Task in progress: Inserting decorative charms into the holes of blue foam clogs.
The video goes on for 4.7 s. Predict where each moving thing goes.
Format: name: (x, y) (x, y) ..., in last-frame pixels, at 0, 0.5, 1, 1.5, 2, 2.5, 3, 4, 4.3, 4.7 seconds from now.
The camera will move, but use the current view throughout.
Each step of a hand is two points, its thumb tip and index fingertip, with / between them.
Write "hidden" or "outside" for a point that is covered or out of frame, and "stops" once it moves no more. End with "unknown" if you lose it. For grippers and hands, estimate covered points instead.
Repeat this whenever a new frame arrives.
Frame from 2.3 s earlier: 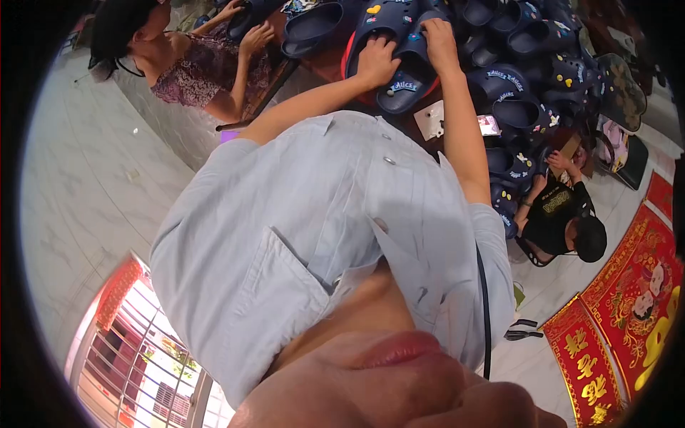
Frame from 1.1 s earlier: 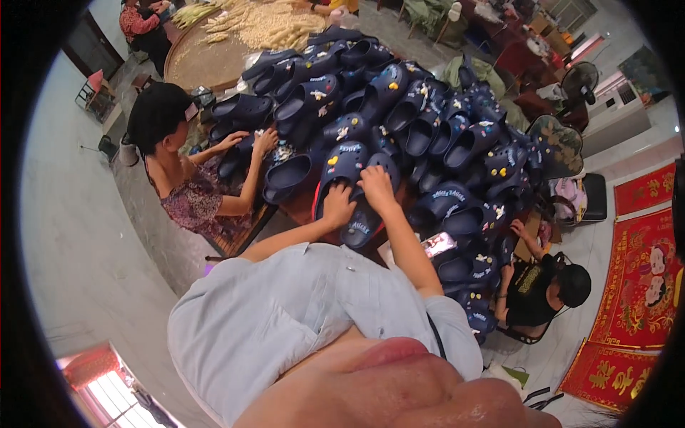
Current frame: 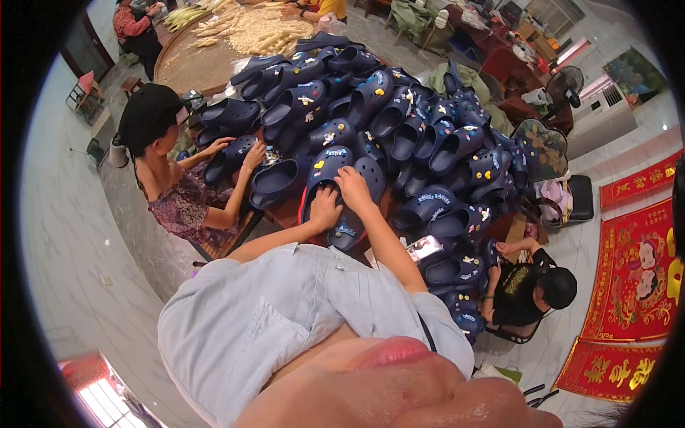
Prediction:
blue lettering charm: (336, 153) (336, 153) (333, 152) (333, 155) (335, 162) (342, 217) (341, 219) stops
left hand: (341, 209)/(338, 192) (342, 209)/(337, 193) (343, 209)/(338, 191) (343, 210)/(340, 192) (345, 210)/(340, 194) (343, 209)/(338, 192) (343, 209)/(338, 193) (344, 209)/(338, 192) (345, 208)/(335, 189) (322, 176)/(310, 175)
right hand: (337, 180)/(338, 173) (333, 170)/(336, 164) (333, 160)/(335, 146) (331, 160)/(337, 148) (339, 166)/(344, 161) (347, 215)/(349, 207) (341, 172)/(341, 171) (351, 211)/(354, 207) (345, 224)/(346, 213) (328, 192)/(340, 167)

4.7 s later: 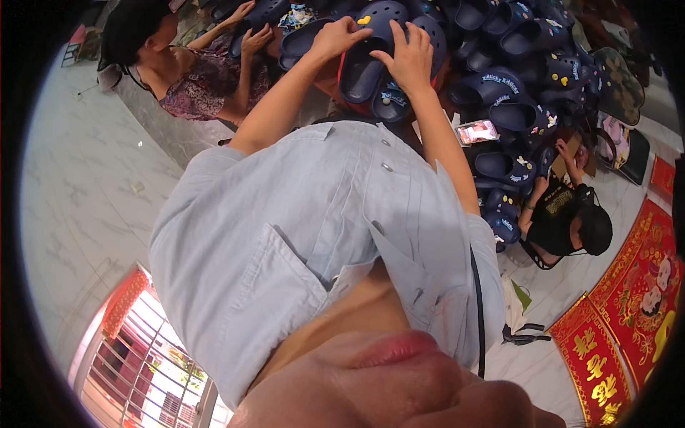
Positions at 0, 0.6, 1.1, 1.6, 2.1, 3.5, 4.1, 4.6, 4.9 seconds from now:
yellow heart charm: (364, 20) (364, 20) (364, 20) (364, 20) hidden (345, 45) (359, 87) stops
small red and blue charm: (360, 32) (357, 34) (355, 35) (355, 65) (356, 93) (356, 93) hidden hidden hidden
left hand: (370, 34)/(355, 31) (363, 30)/(358, 28) (357, 32)/(353, 41) (366, 83)/(367, 79) (378, 18)/(356, 20) (342, 39)/(347, 34) (362, 87)/(368, 81) (362, 87)/(369, 76) (366, 86)/(373, 75)
right hand: (377, 52)/(395, 26) (387, 45)/(390, 27) (388, 46)/(397, 28) (384, 48)/(396, 25) (385, 48)/(395, 25) (404, 41)/(411, 31) (400, 97)/(399, 89) (392, 97)/(395, 90) (395, 94)/(398, 90)

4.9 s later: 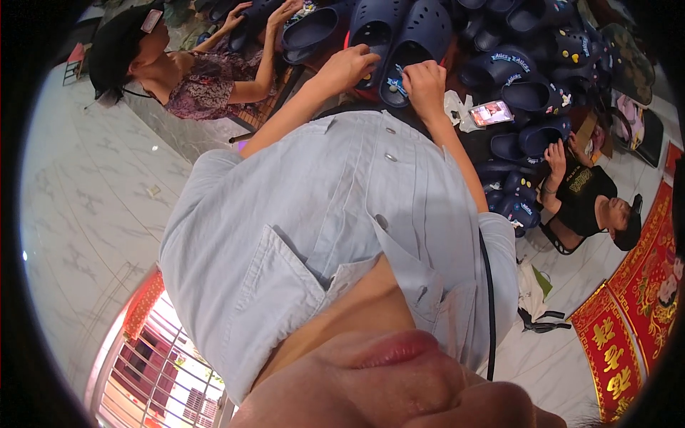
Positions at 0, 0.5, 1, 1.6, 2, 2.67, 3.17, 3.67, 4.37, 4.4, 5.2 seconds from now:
blue lettering charm: (400, 71) (414, 45) (406, 50) (440, 13) stops
blue lettering charm: (395, 85) (395, 85) (395, 85) (395, 85) (395, 85) (395, 85) (399, 83) (405, 67) outside stops
left hand: (372, 71)/(378, 60) (405, 58)/(406, 51) (401, 58)/(402, 49) (409, 54)/(415, 28) (405, 53)/(416, 28) (403, 52)/(414, 27) (406, 47)/(410, 22) (401, 71)/(410, 59) outside outside outside
right hand: (403, 78)/(405, 73) (418, 49)/(420, 48) (410, 58)/(413, 50) (444, 16)/(446, 17) (442, 19)/(449, 20) (448, 31)/(450, 26) (405, 92)/(403, 79) (410, 76)/(412, 69) (389, 35)/(391, 17) stops

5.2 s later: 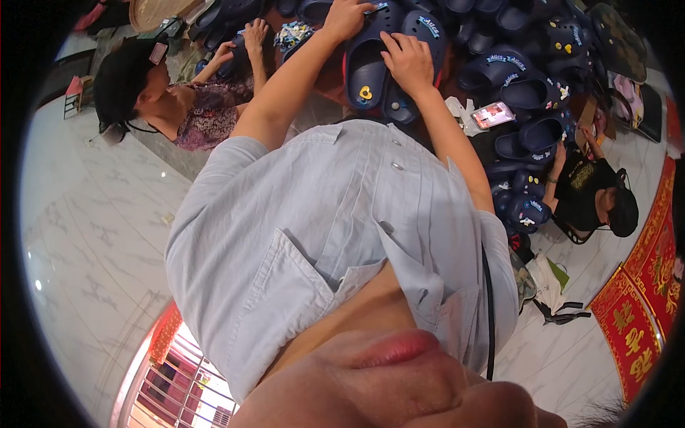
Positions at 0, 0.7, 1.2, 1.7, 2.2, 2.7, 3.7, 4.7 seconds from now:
round blue charm: hidden hidden hidden hidden hidden (406, 102) (405, 89) (441, 50)
left hand: (367, 14)/(372, 9) (377, 17)/(378, 8) (365, 8)/(366, 5) (361, 5)/outside (387, 15)/(399, 5) (366, 12)/outside (365, 69)/(376, 60) (396, 75)/(407, 62)
right hand: (384, 55)/(384, 36) (387, 53)/(381, 36) (385, 51)/(378, 36) (376, 53)/(368, 37) (396, 53)/(392, 37) (425, 52)/(425, 41) (408, 104)/(406, 97) (441, 49)/(446, 48)

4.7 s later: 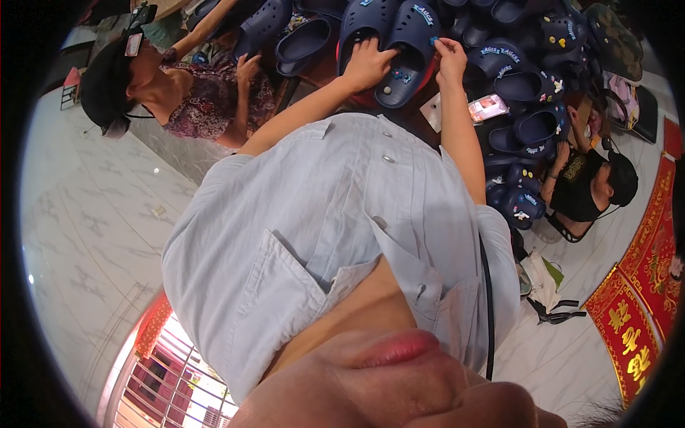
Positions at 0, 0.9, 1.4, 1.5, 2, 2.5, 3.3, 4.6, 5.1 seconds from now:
right hand: (434, 41)/(440, 40) (435, 49)/(433, 41) (444, 61)/(437, 44) (445, 62)/(439, 45) (442, 56)/(433, 43) (438, 50)/(434, 42) (400, 81)/(398, 76) (416, 25)/(408, 18) (451, 44)/(445, 35)

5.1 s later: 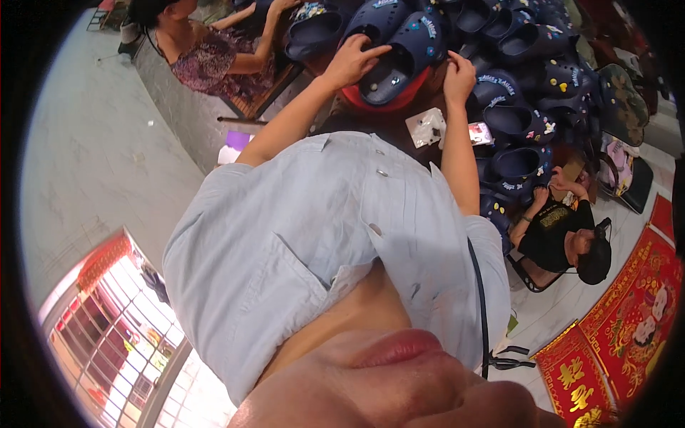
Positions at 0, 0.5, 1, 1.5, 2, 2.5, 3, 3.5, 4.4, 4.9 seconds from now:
small pale round charm: (374, 86) (374, 86) (403, 75) (433, 65) (426, 59) (421, 59) (423, 60) (425, 61) hidden hidden
left hand: (377, 62)/(391, 49) (319, 79)/(327, 65) (328, 61)/(339, 50) (368, 66)/(384, 57) (374, 75)/(389, 65) (375, 76)/(389, 67) (359, 51)/(368, 44) (369, 60)/(378, 51) (387, 30)/(392, 24) (393, 21)/(397, 18)
right hand: (453, 63)/(450, 53) (399, 92)/(395, 83) (382, 98)/(382, 92) (436, 76)/(439, 74) (425, 69)/(427, 65) (425, 76)/(422, 63) (399, 93)/(397, 85) (394, 81)/(394, 78) (399, 44)/(401, 44) (402, 51)/(407, 46)

